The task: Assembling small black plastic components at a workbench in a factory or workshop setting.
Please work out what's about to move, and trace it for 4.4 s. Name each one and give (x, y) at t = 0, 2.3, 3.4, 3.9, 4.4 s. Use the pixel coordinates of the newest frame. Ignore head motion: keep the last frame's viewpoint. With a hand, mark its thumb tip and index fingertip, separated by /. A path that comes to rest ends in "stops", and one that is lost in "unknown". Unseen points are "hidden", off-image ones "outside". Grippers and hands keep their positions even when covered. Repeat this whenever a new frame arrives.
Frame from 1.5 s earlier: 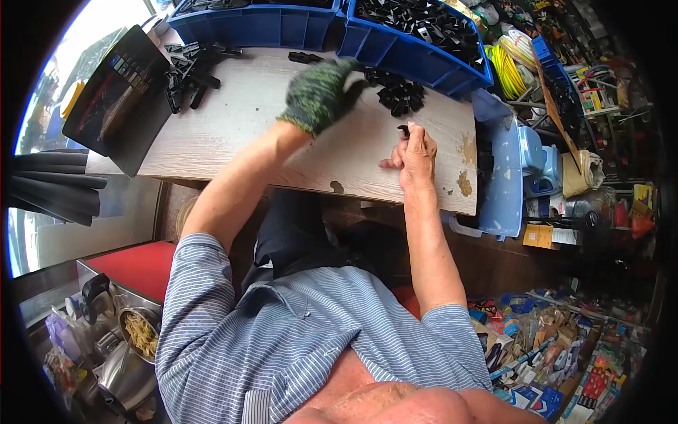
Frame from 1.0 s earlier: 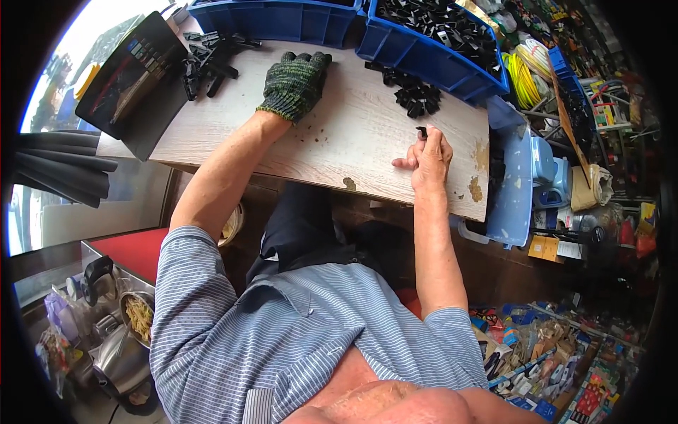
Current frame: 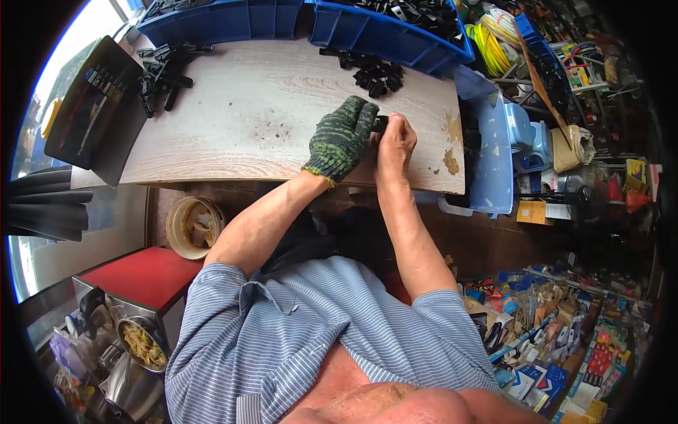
small black plastic piece: (383, 121) (399, 127) hidden hidden hidden
left hand: (365, 130)/(370, 106) (367, 105)/(361, 90) (362, 122)/(365, 124) (304, 93)/(288, 75) (207, 96)/(212, 73)
right hand: (396, 113)/(386, 128) (409, 118)/(400, 133) (384, 109)/(379, 119) (384, 112)/(379, 136) (390, 110)/(384, 138)

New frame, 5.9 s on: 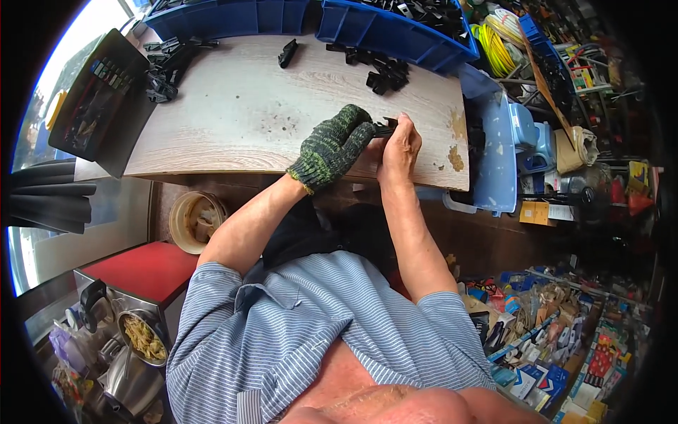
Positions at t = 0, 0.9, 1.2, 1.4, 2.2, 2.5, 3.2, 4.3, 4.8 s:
long black plastic clip body: (380, 130) (413, 123) (476, 132) hidden hidden hidden hidden hidden hidden
long black plastic clip body: (287, 53) (287, 53) (287, 53) (287, 53) (287, 53) (287, 53) hidden (386, 124) hidden
small black plastic piece: (391, 123) (423, 124) hidden hidden hidden hidden hidden hidden hidden
left hand: (366, 130)/(365, 125) (363, 90)/(366, 74) (374, 80)/(377, 71) (367, 74)/(365, 71) (394, 126)/(383, 116) (380, 137)/(387, 113) (319, 57)/(319, 49) (377, 118)/(380, 121) (386, 138)/(388, 117)
right hand: (405, 113)/(386, 121) (432, 114)/(421, 127) (498, 134)/(487, 137) (470, 129)/(459, 132) (398, 115)/(387, 118) (391, 117)/(382, 126) (402, 113)/(390, 130) (411, 114)/(396, 123) (409, 122)/(402, 137)

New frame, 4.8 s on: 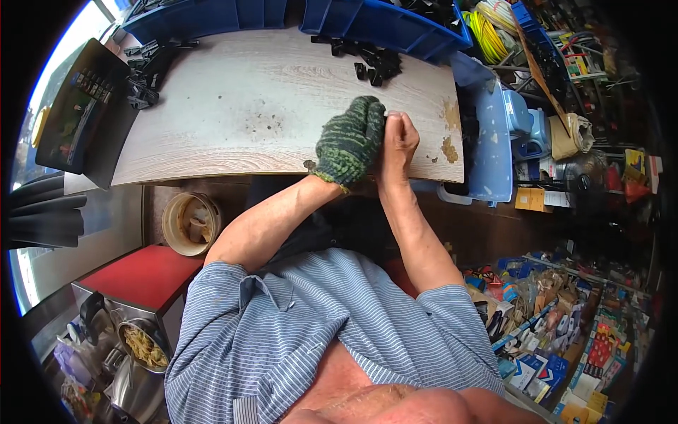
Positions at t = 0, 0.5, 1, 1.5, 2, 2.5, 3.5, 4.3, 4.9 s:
long black plastic clip body: hidden hidden hidden hidden hidden (223, 93) (375, 128) (436, 122) (470, 121)
small black plastic piece: hidden hidden hidden (395, 99) (393, 115) (388, 114) (386, 118) hidden hidden
left hand: (375, 131)/(377, 109) (373, 128)/(375, 106) (369, 72)/(369, 63) (399, 114)/(393, 87) (249, 89)/(241, 61) (217, 100)/(223, 77) (360, 124)/(363, 120) (389, 129)/(382, 113) (352, 126)/(351, 114)
right hand: (399, 113)/(392, 130) (392, 109)/(386, 124) (496, 133)/(484, 134) (397, 105)/(389, 111) (401, 108)/(389, 126) (397, 108)/(385, 124) (397, 113)/(382, 119) (400, 121)/(391, 132) (490, 119)/(479, 125)

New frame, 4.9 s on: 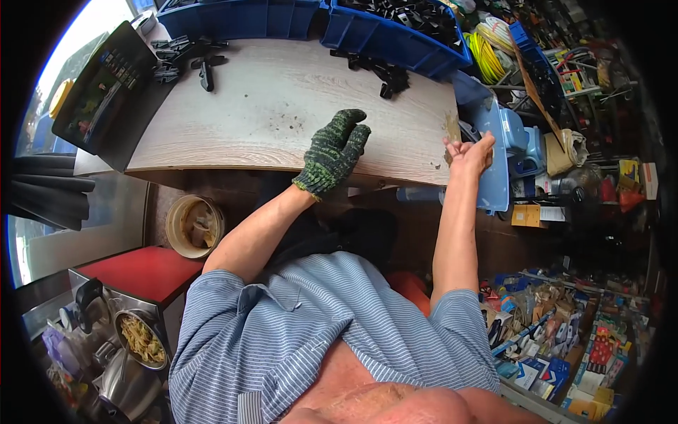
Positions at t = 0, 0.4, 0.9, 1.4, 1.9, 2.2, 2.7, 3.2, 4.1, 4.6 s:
long black plastic clip body: (207, 75) (207, 75) (207, 75) (207, 75) (207, 75) (207, 75) (207, 75) (207, 75) (244, 81) (314, 93)
small black plastic piece: (386, 91) (386, 91) (388, 98) (389, 105) (393, 108) (396, 110) (389, 116) (370, 115) (384, 116) (383, 111)
left hand: (365, 132)/(364, 122) (370, 138)/(369, 122) (369, 140)/(369, 125) (383, 118)/(375, 100) (387, 116)/(385, 110) (389, 123)/(387, 109) (389, 103)/(383, 101) (348, 92)/(338, 89) (235, 80)/(220, 83) (309, 100)/(310, 81)
right hand: (488, 131)/(477, 137) (417, 97)/(419, 102) (385, 86)/(390, 89) (395, 92)/(400, 98) (393, 98)/(396, 106) (398, 98)/(398, 106) (397, 101)/(396, 110) (385, 103)/(381, 118) (394, 107)/(386, 121) (392, 104)/(386, 121)

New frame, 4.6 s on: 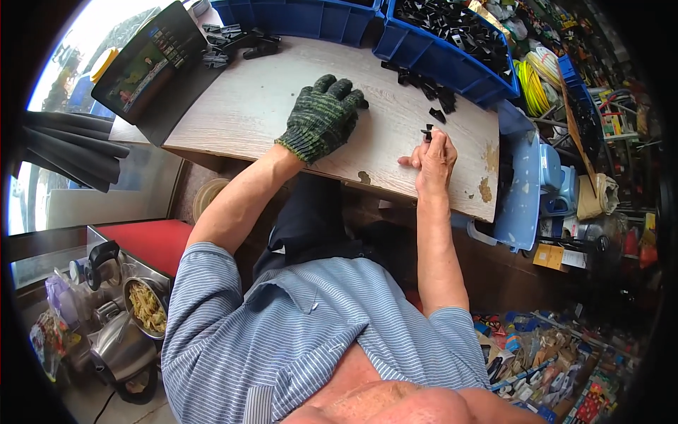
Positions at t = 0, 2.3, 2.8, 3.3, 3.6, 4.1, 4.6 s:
long black plastic clip body: (361, 104) (432, 152) hidden hidden hidden hidden hidden
long black plastic clip body: (261, 51) (261, 51) (289, 65) (309, 74) (321, 81) (321, 81) (327, 79)
small black plastic piece: (427, 135) (442, 151) hidden hidden hidden hidden hidden
small black plastic piece: (429, 126) (429, 126) (429, 126) (435, 128) (429, 135) (410, 137) (413, 141)
left hand: (355, 110)/(359, 91) (395, 121)/(391, 105) (282, 67)/(287, 60) (346, 104)/(348, 87) (404, 131)/(413, 113) (403, 124)/(403, 115) (323, 82)/(310, 77)
right hand: (437, 127)/(428, 143) (452, 141)/(438, 149) (509, 155)/(500, 164) (429, 130)/(438, 140) (431, 134)/(429, 144) (413, 133)/(405, 139) (426, 130)/(415, 146)

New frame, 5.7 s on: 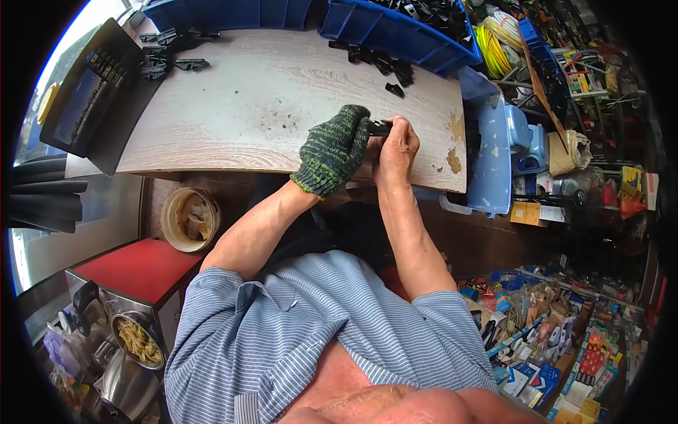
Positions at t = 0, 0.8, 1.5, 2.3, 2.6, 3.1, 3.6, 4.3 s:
long black plastic clip body: (192, 65) (192, 65) (253, 60) (285, 67) (270, 73) (270, 73) (270, 73) (363, 121)
small black plastic piece: (394, 90) (394, 90) (394, 90) (398, 88) (372, 106) (353, 105) (352, 117) (373, 112)
left hand: (365, 125)/(363, 112) (389, 130)/(384, 110) (244, 67)/(250, 56) (285, 70)/(279, 66) (329, 96)/(328, 76) (354, 106)/(354, 93) (332, 92)/(314, 74) (351, 122)/(350, 112)
right hand: (397, 114)/(385, 123) (400, 115)/(391, 117) (459, 112)/(456, 122) (402, 89)/(405, 92) (386, 96)/(386, 104) (366, 101)/(364, 107) (366, 100)/(362, 118) (388, 100)/(374, 115)

